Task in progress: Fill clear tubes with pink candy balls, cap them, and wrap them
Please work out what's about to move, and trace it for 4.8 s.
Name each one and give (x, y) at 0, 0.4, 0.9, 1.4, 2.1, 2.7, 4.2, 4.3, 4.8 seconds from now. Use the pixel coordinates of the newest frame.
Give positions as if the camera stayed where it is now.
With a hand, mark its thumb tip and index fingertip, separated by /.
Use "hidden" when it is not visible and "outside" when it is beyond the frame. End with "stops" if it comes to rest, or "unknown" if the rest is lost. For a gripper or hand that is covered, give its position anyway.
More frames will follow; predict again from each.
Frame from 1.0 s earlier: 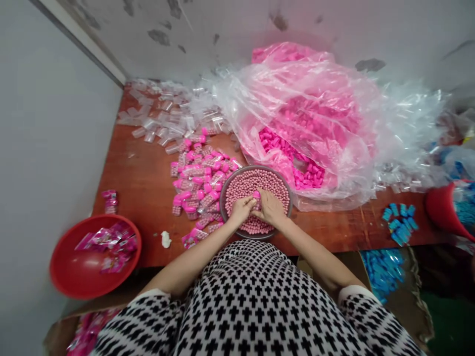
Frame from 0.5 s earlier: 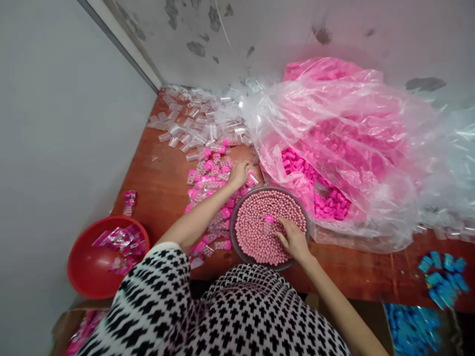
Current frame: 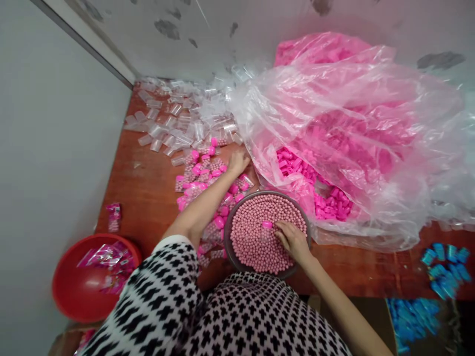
clear plastic tube: hidden (260, 226) (241, 238) (238, 245) (270, 226) (282, 241) (276, 253) (276, 252) (280, 253)
pink plastic cap: hidden hidden hidden hidden hidden (326, 217) (283, 251) (283, 250) (288, 245)
left hand: (250, 156)/(250, 158) (261, 229)/(264, 224) (247, 245)/(244, 237) (245, 251)/(244, 245) (274, 227)/(275, 223) (289, 248)/(288, 233) (280, 263)/(284, 250) (280, 262)/(283, 250) (284, 261)/(286, 248)
right hand: (278, 232)/(273, 223) (269, 229)/(268, 219) (269, 240)/(265, 225) (238, 245)/(241, 217) (330, 201)/(326, 196) (324, 219)/(327, 215) (288, 266)/(284, 251) (286, 264)/(284, 252) (291, 260)/(290, 247)

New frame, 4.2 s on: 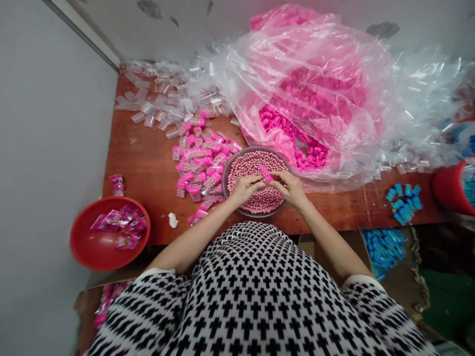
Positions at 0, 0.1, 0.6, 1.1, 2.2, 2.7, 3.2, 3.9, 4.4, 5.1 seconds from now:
clear plastic tube: (261, 180) (261, 180) (263, 175) (263, 178) (265, 187) (259, 187) (260, 187) (219, 139) hidden hidden
pink plastic cap: (266, 174) (266, 174) (268, 167) (269, 174) (268, 182) (264, 182) (261, 180) (222, 137) hidden hidden
clear plastic tube: (235, 122) (235, 122) (235, 122) (235, 122) (235, 122) (235, 122) (235, 122) (235, 122) (227, 119) (248, 179)
left hand: (265, 184)/(268, 179) (265, 183)/(267, 180) (266, 178)/(268, 174) (267, 181)/(269, 180) (269, 189)/(267, 195) (261, 187)/(264, 184) (261, 184)/(265, 183) (221, 139)/(225, 136) (230, 117)/(231, 119) (248, 180)/(249, 180)
right hand: (270, 183)/(267, 176) (269, 183)/(267, 177) (271, 176)/(270, 170) (270, 182)/(271, 181) (270, 191)/(271, 188) (263, 195)/(261, 176) (259, 190)/(262, 174) (255, 186)/(252, 176) (262, 182)/(256, 176) (305, 163)/(303, 159)

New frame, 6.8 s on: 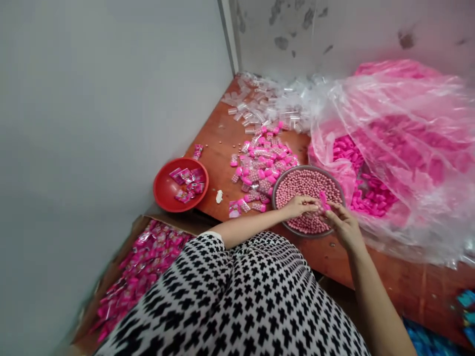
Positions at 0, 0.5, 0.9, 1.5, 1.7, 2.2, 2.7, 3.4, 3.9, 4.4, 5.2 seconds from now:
clear plastic tube: (316, 205) (319, 214) (325, 221) (323, 222) (322, 222) (317, 215) hidden hidden hidden hidden hidden
pink plastic cap: (324, 201) (329, 208) (334, 216) (329, 218) (332, 229) (319, 206) (289, 169) hidden hidden hidden hidden
clear plastic tube: hidden hidden hidden hidden hidden hidden hidden hidden hidden (238, 147) (224, 142)
left hand: (322, 210)/(323, 206) (323, 219)/(325, 212) (325, 227)/(329, 218) (324, 226)/(326, 221) (324, 227)/(325, 223) (317, 212)/(315, 208) (285, 178)/(285, 172) (237, 152)/(240, 150) (237, 151)/(239, 152) (239, 147)/(242, 148) (225, 138)/(226, 141)

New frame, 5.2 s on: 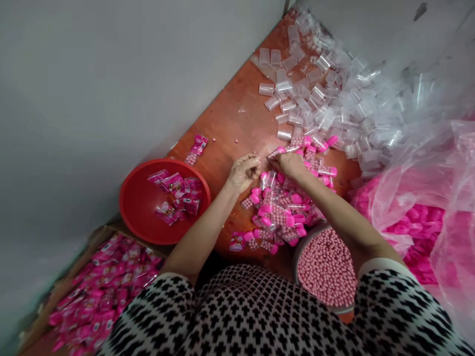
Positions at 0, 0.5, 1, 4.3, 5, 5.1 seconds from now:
clear plastic tube: (255, 165) (251, 174) (285, 184) hidden (270, 219) (292, 240)
left hand: (260, 160)/(257, 161) (255, 179)/(253, 179) (290, 183)/(293, 176) unknown
right hand: (275, 162)/(279, 162) (275, 162)/(274, 165) (282, 168)/(284, 172) (214, 143)/(211, 142) (280, 226)/(275, 212) (300, 255)/(300, 233)

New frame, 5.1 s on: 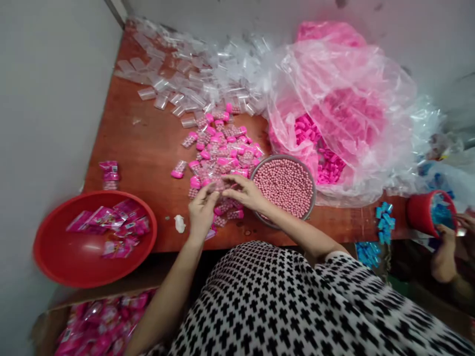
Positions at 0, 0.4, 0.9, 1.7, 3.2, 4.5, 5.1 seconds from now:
clear plastic tube: (216, 187) (267, 189) (288, 191) (307, 200) (288, 210) (283, 208) (325, 202)
left hand: (219, 192)/(216, 183) (272, 191)/(272, 193) (291, 192)/(291, 187) (311, 203)/(306, 195) (293, 213)/(287, 205) (287, 209)/(280, 204) (332, 207)/(320, 199)
right hand: (221, 190)/(219, 178) (304, 216)/(299, 211) (327, 200)/(321, 198) (317, 203)/(309, 199) (340, 247)/(335, 245) (324, 159)/(323, 154) (337, 197)/(331, 194)

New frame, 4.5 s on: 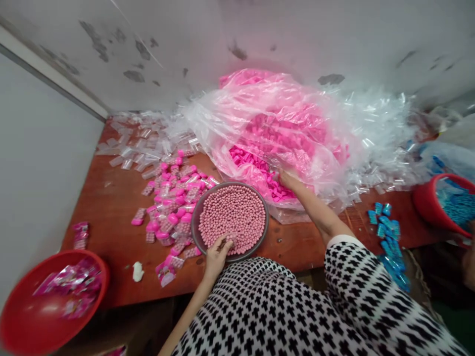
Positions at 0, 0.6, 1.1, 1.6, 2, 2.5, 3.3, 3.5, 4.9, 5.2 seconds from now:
clear plastic tube: (229, 240) (242, 231) (233, 240) (237, 240) (237, 244) (239, 246) (242, 248) (239, 251) (235, 246) (213, 238)
pink plastic cap: hidden (253, 223) (245, 235) (250, 242) (242, 239) (244, 244) (246, 245) (243, 250) (241, 240) (220, 231)
left hand: (231, 241)/(229, 235) (244, 237)/(243, 227) (236, 246)/(236, 234) (239, 243)/(241, 232) (242, 245)/(244, 234) (245, 248)/(249, 242) (247, 250)/(252, 244) (244, 253)/(249, 243) (237, 244)/(241, 238) (215, 238)/(218, 229)
right hand: (278, 176)/(277, 171) (258, 222)/(262, 218) (249, 237)/(247, 229) (251, 242)/(255, 238) (246, 242)/(239, 233) (248, 249)/(243, 247) (251, 249)/(246, 245) (248, 254)/(242, 251) (239, 236)/(238, 238) (230, 226)/(224, 231)

